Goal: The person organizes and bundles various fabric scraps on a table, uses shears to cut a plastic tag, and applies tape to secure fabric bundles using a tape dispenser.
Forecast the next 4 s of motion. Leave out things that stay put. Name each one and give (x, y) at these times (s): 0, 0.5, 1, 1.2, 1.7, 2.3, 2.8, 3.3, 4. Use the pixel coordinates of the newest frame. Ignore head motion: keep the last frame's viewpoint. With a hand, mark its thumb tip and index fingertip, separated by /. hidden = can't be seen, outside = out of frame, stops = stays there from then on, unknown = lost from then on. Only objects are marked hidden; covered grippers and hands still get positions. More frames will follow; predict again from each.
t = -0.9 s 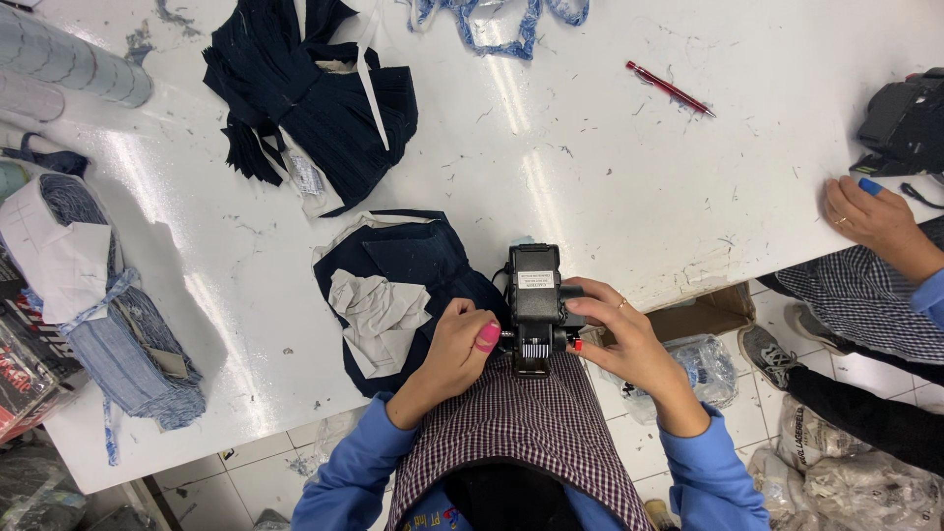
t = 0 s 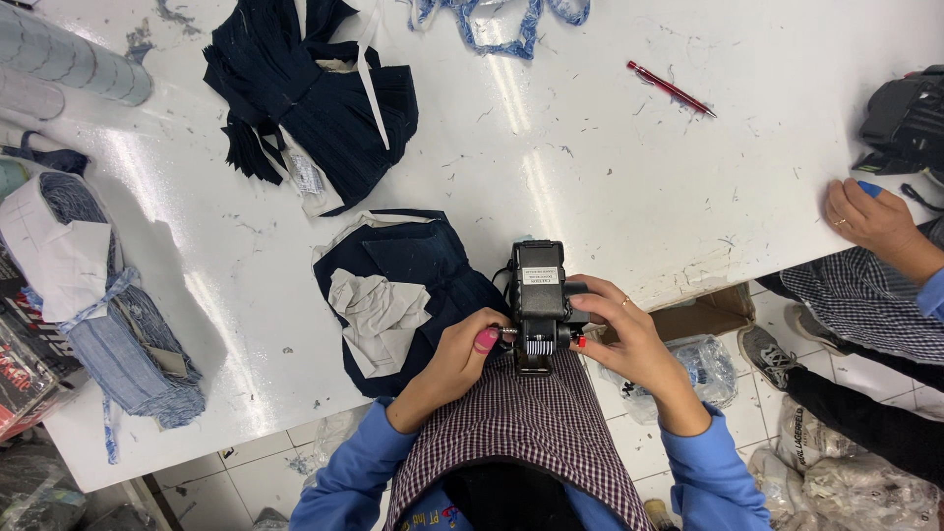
left hand: (494, 334)/(508, 340) (499, 350)/(510, 329) (498, 338)/(508, 342) (499, 337)/(509, 343) (496, 336)/(505, 348) (493, 331)/(487, 356) (504, 345)/(500, 339) (495, 327)/(481, 357) (497, 342)/(495, 343)

